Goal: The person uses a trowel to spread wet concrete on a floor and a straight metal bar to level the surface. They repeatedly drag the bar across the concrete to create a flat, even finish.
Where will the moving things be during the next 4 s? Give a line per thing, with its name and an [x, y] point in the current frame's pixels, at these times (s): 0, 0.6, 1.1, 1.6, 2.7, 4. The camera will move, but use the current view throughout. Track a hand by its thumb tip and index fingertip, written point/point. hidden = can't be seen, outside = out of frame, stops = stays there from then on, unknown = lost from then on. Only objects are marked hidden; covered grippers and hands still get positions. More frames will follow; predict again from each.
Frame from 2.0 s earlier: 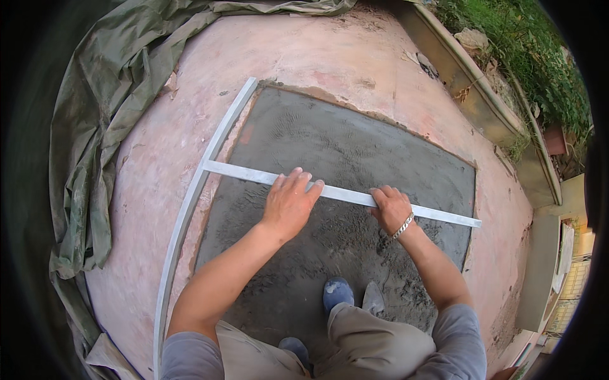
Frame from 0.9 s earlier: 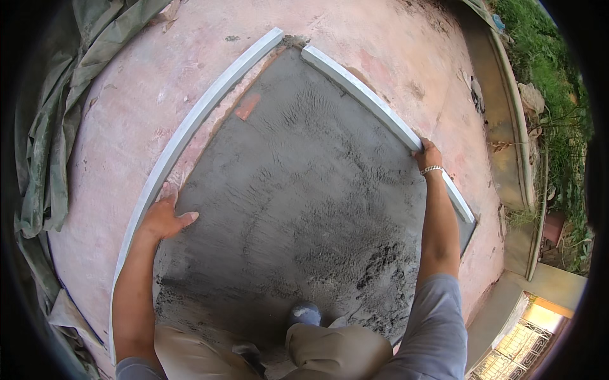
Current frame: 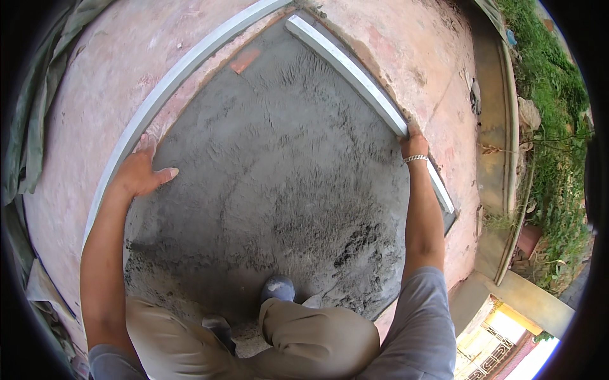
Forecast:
short aluminium screed bar: [388, 114] [360, 149] [297, 237] [380, 124] [345, 160] [267, 228]
left hand: [172, 174]/[148, 137] [172, 171]/[149, 138] [167, 149]/[148, 140] [170, 151]/[151, 141] [172, 148]/[157, 140] [148, 195]/[156, 185]
right hand: [399, 138]/[406, 128] [375, 177]/[382, 165] [333, 253]/[337, 239] [381, 141]/[393, 134] [356, 188]/[365, 178] [314, 236]/[314, 222]

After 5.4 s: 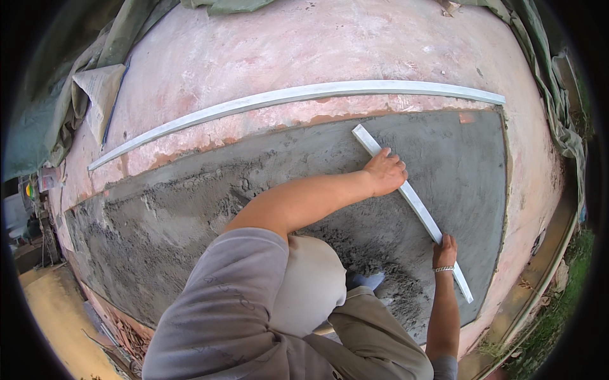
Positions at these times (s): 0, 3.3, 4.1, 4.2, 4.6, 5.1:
short aluminium screed bar: [419, 207] [374, 119] [419, 110] [422, 114] [426, 137] [436, 166]
left hand: [393, 176]/[397, 173] [356, 127]/[357, 110] [415, 119]/[414, 105] [416, 122]/[416, 109] [419, 143]/[423, 130] [427, 171]/[435, 159]
right hand: [438, 247]/[444, 233] [414, 263]/[426, 254] [398, 310]/[409, 305] stops

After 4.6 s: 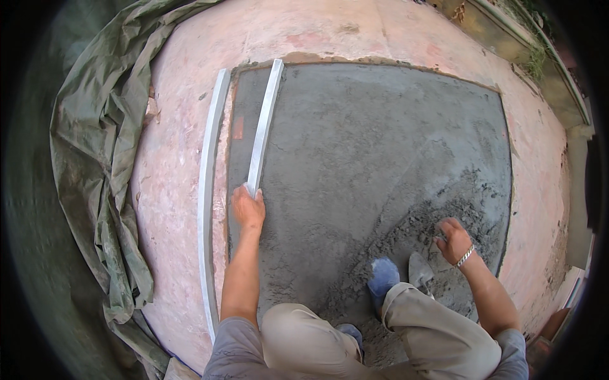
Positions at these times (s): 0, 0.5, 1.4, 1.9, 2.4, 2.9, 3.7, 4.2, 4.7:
short aluminium screed bar: [253, 182] [279, 178] [242, 189] [281, 181] [278, 187] [278, 204] [280, 191] [260, 185] [283, 176]
trowel with wooden handle: [421, 274] [421, 274] [421, 274] [421, 274] [421, 278] [452, 282] hidden hidden hidden
left hand: [258, 192]/[246, 187] [283, 190]/[271, 180] [252, 199]/[240, 196] [284, 192]/[272, 185] [285, 196]/[269, 185] [284, 229]/[262, 212] [276, 291]/[257, 281] [269, 301]/[257, 300] [273, 297]/[260, 293]
right hand: [439, 241]/[439, 226] [437, 239]/[438, 225] [436, 243]/[438, 229] [436, 241]/[437, 227] [428, 294]/[438, 281] [439, 313]/[446, 310] [339, 183]/[330, 170] [264, 167]/[262, 167] [286, 162]/[282, 161]

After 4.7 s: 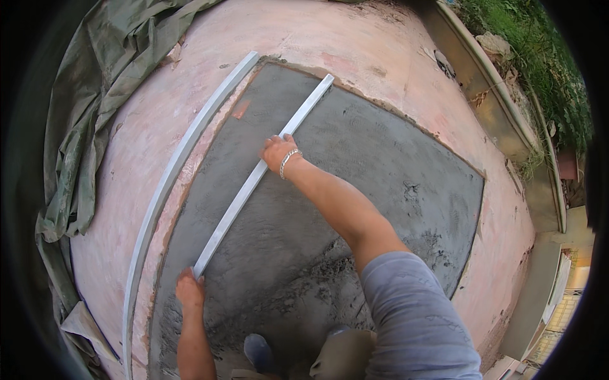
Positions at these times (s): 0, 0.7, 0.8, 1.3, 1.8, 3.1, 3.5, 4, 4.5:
short aluminium screed bar: [261, 169] [297, 180] [302, 181] [326, 188] [345, 195] [405, 213] [404, 219] [396, 229] [373, 258]
left hand: [202, 281]/[191, 271] [213, 282]/[205, 275] [215, 282]/[207, 274] [226, 279]/[219, 269] [239, 276]/[234, 268] [307, 248]/[305, 240] [296, 239]/[298, 227] [274, 227]/[279, 213] [241, 224]/[251, 210]
right hand: [270, 158]/[266, 156] [305, 173]/[302, 171] [311, 175]/[307, 172] [338, 181]/[334, 177] [360, 187]/[355, 183] [433, 202]/[429, 198] [429, 215]/[426, 211] [417, 230]/[414, 226] [389, 264]/[388, 260]

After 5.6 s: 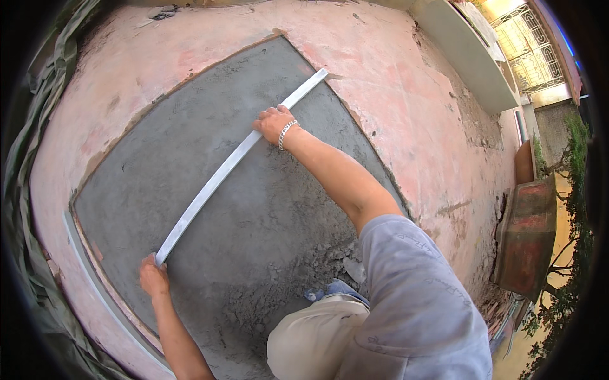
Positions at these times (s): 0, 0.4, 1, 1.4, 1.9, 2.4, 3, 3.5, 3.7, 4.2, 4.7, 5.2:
short aluminium screed bar: [238, 155] [252, 170] [263, 196] [272, 209] [261, 203] [265, 200] [277, 231] [264, 201] [269, 203] [277, 223] [273, 209] [257, 191]
left hand: [162, 268]/[152, 257] [163, 274]/[154, 262] [163, 281]/[156, 268] [166, 285]/[159, 271] [161, 289]/[154, 276] [162, 279]/[155, 265] [165, 290]/[160, 277] [164, 281]/[158, 267] [166, 283]/[160, 268] [170, 286]/[163, 273] [167, 283]/[161, 270] [159, 277]/[152, 262]
right hand: [263, 130]/[259, 129] [276, 151]/[272, 149] [291, 178]/[288, 175] [303, 194]/[299, 190] [291, 189]/[285, 184] [296, 183]/[291, 179] [306, 208]/[303, 205] [297, 183]/[292, 179] [300, 187]/[295, 183] [312, 206]/[307, 202] [303, 192]/[298, 188] [290, 175]/[285, 172]

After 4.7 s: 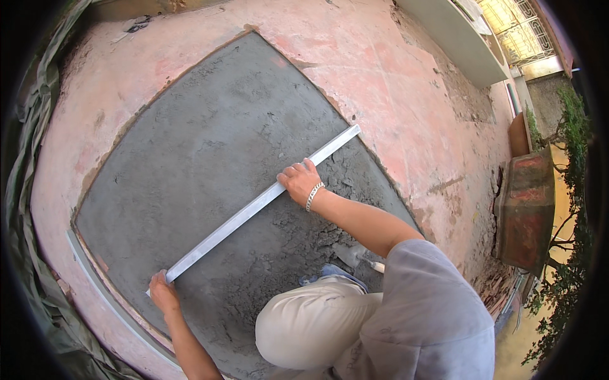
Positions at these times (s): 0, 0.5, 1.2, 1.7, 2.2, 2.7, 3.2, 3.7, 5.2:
short aluminium screed bar: [261, 201] [243, 186] [272, 213] [283, 224] [278, 240] [206, 214] [200, 187] [171, 147] [222, 235]
left hand: [170, 284]/[163, 272] [162, 279]/[153, 266] [166, 279]/[161, 265] [170, 271]/[168, 257] [173, 287]/[170, 275] [168, 309]/[158, 300] [158, 310]/[140, 302] [187, 337]/[172, 327] [183, 324]/[174, 318]
right hand: [288, 182]/[283, 179] [272, 168]/[268, 165] [304, 198]/[298, 193] [324, 212]/[317, 206] [328, 221]/[319, 216] [229, 175]/[224, 174] [227, 166]/[216, 161] [193, 134]/[186, 130] [256, 214]/[245, 210]

